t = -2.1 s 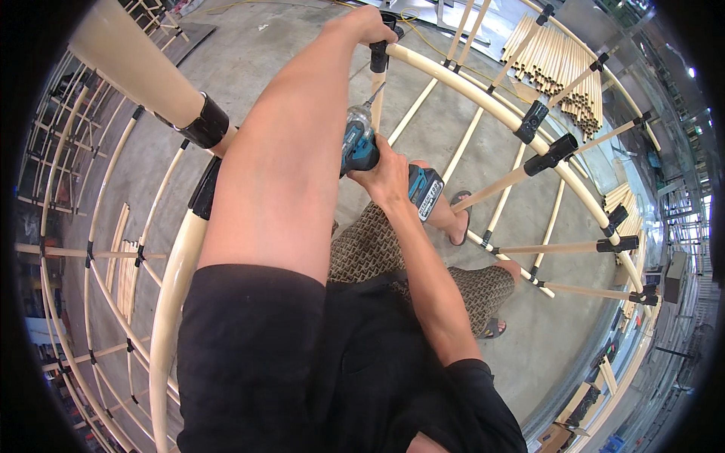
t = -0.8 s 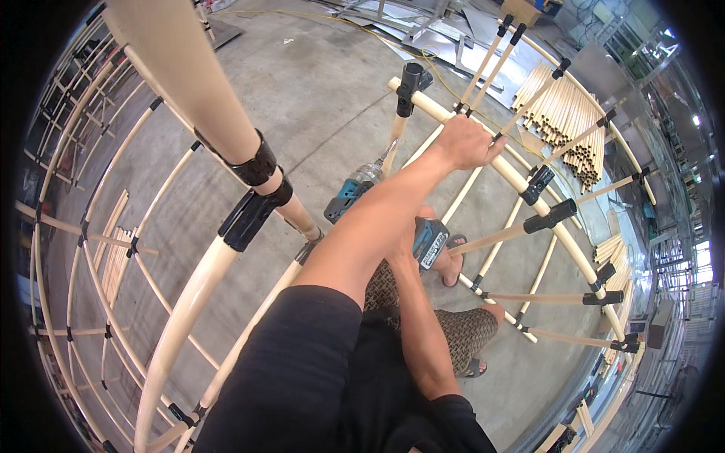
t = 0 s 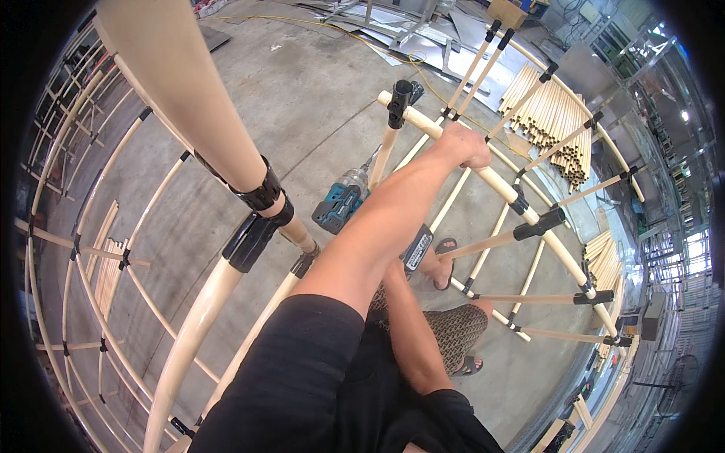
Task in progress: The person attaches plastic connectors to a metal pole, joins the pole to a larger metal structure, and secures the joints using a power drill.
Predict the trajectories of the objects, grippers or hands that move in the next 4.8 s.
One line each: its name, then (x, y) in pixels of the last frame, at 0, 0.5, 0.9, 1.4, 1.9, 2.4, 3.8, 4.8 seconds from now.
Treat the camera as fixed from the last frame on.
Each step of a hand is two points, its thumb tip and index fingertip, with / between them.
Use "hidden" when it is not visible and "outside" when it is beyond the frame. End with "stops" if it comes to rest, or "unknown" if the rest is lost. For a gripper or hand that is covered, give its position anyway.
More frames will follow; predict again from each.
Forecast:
teal cordless power drill: (349, 204) (346, 200) (350, 196) (354, 191) (360, 185) (355, 185) (337, 176) (328, 172)
right hand: (357, 221)/(364, 211) (352, 217)/(363, 203) (355, 215)/(367, 198) (356, 209)/(370, 193) (367, 198)/(379, 180) (369, 197)/(380, 182) (351, 189)/(360, 180) (345, 190)/(358, 178)

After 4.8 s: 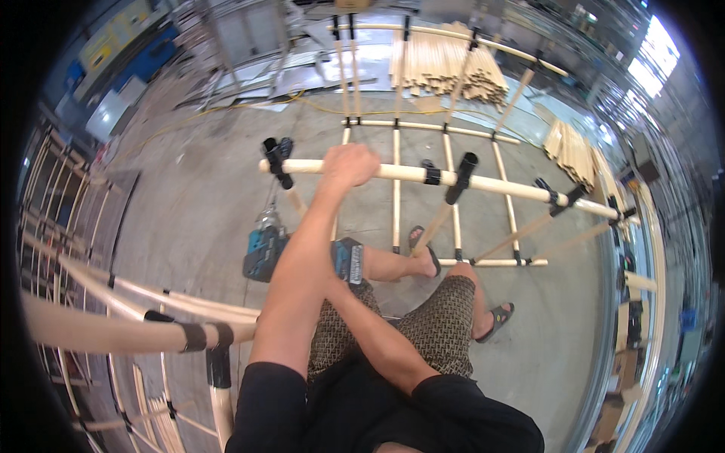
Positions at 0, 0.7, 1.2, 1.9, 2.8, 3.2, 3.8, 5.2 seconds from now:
teal cordless power drill: (270, 251) (318, 265) (394, 289) (452, 266) (445, 264) (452, 264) (449, 265) (441, 263)
left hand: (374, 160)/(362, 166) (371, 152)/(354, 166) (416, 177)/(396, 176) (399, 179)/(393, 174) (434, 191)/(441, 160) (440, 189)/(443, 168) stops
right hand: (291, 258)/(297, 241) (272, 273)/(275, 256) (391, 299)/(404, 265) (436, 265)/(439, 264) (437, 262)/(449, 253) (432, 258)/(433, 260) (432, 258)/(435, 260) (425, 257)/(430, 254)

